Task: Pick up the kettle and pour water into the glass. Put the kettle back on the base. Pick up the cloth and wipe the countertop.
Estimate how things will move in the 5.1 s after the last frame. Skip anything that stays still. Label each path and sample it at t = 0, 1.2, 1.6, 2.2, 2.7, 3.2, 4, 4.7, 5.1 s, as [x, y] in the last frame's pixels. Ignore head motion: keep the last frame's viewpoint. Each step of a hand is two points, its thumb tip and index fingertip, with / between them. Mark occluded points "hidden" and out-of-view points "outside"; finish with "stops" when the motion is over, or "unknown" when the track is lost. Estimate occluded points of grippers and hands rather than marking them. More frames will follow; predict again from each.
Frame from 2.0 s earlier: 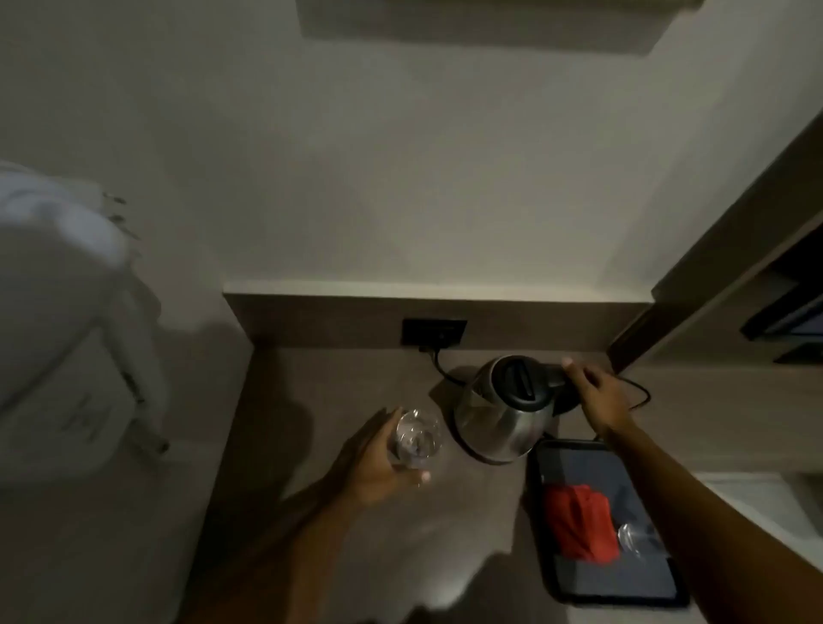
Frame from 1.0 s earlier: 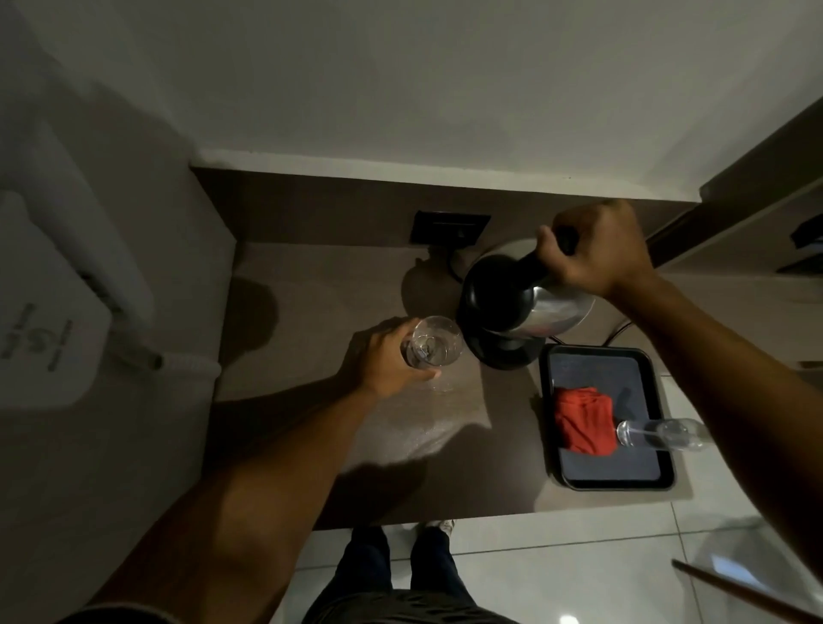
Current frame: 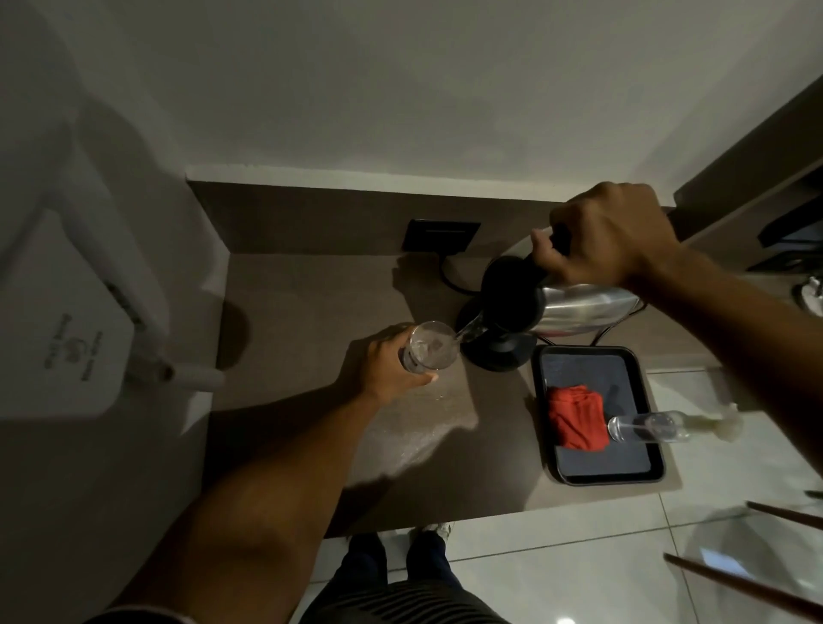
stainless steel electric kettle: [550, 293] [565, 292] [540, 306] [522, 309] [516, 314] [525, 314] stops
red cloth: [579, 417] [579, 417] [579, 417] [579, 417] [579, 417] [579, 417] [570, 406] [464, 396] [419, 460]
left hand: [436, 376]/[417, 329] [437, 376]/[417, 326] [440, 380]/[421, 328] [441, 377]/[423, 324] [443, 381]/[425, 329] [440, 381]/[422, 327] [429, 389]/[407, 330] [320, 411]/[318, 380] [314, 412]/[316, 380]
right hand: [534, 225]/[582, 244] [530, 220]/[583, 236] [543, 246]/[570, 269] [594, 265]/[589, 290] [593, 269]/[577, 294] [604, 274]/[582, 291] [549, 414]/[571, 395] [444, 400]/[479, 392] [424, 461]/[411, 443]

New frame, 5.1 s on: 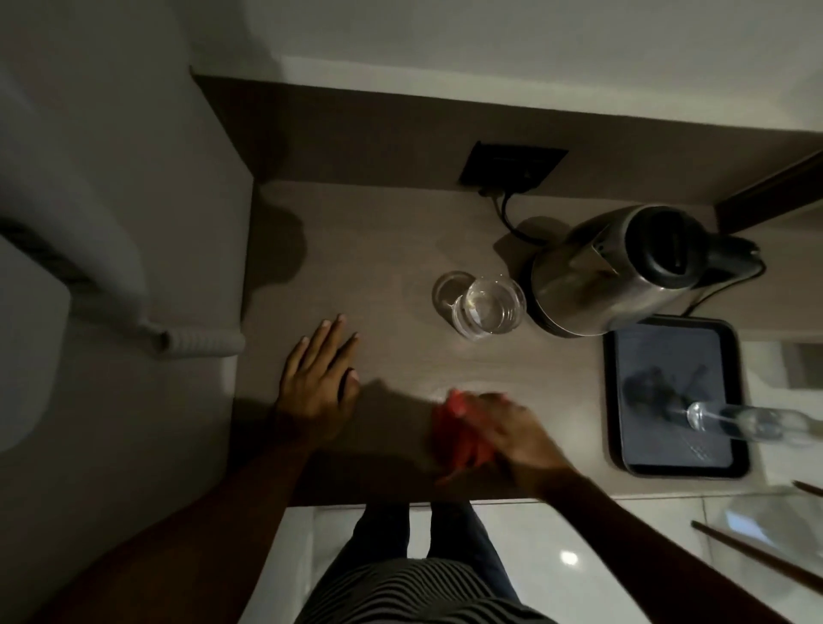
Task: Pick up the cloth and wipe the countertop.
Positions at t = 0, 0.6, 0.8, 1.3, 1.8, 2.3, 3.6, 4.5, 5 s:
red cloth: [464, 434] [521, 400] [434, 431] [375, 458] [429, 461] [506, 391] [535, 430] [443, 434] [507, 386]
right hand: [470, 436]/[456, 413] [518, 409]/[505, 396] [436, 441]/[432, 429] [387, 467]/[376, 438] [436, 459]/[415, 455] [503, 410]/[502, 382] [555, 425]/[545, 402] [440, 437]/[429, 448] [504, 401]/[491, 396]

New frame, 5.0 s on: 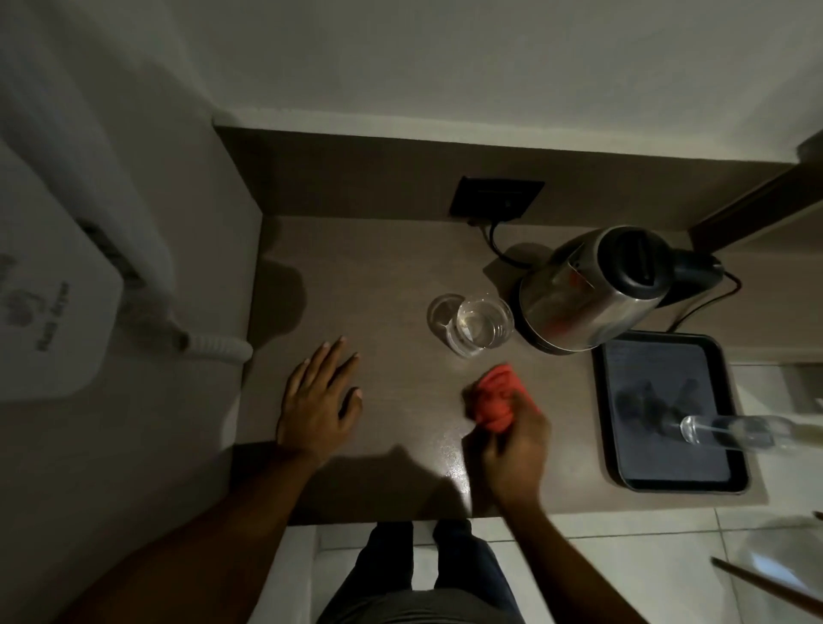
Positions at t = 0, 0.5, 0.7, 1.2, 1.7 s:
red cloth: [499, 398] [408, 387] [422, 479] [458, 450] [593, 452]
left hand: [354, 390]/[351, 357] [350, 389]/[351, 357] [351, 390]/[351, 358] [373, 402]/[355, 356] [386, 401]/[362, 363]
right hand: [497, 414]/[484, 408] [412, 418]/[405, 397] [425, 478]/[421, 460] [456, 480]/[449, 478] [584, 468]/[581, 451]

